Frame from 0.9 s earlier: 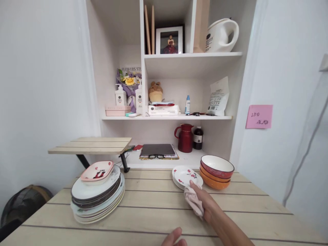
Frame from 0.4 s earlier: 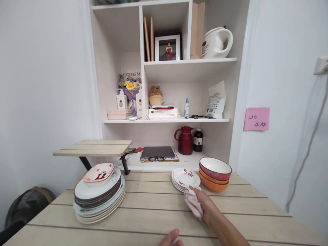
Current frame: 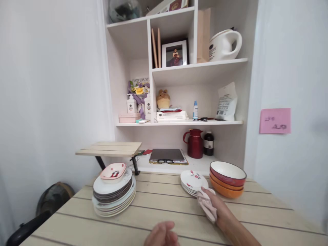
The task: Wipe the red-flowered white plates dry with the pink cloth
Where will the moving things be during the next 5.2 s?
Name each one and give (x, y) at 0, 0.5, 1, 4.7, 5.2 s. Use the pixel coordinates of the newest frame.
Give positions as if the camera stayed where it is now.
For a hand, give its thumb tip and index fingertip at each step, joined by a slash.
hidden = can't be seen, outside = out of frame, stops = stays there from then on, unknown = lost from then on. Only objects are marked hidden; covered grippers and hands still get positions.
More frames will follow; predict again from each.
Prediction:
pink cloth: (207, 206) (197, 217) (196, 216) (161, 221) (155, 237)
small pink square dish with red pattern: (113, 172) (113, 172) (115, 171) (143, 201) (142, 204)
right hand: (199, 188)/(199, 191) (190, 196)/(191, 203) (189, 197)/(191, 204) (155, 200)/(156, 194) (147, 222)/(148, 219)

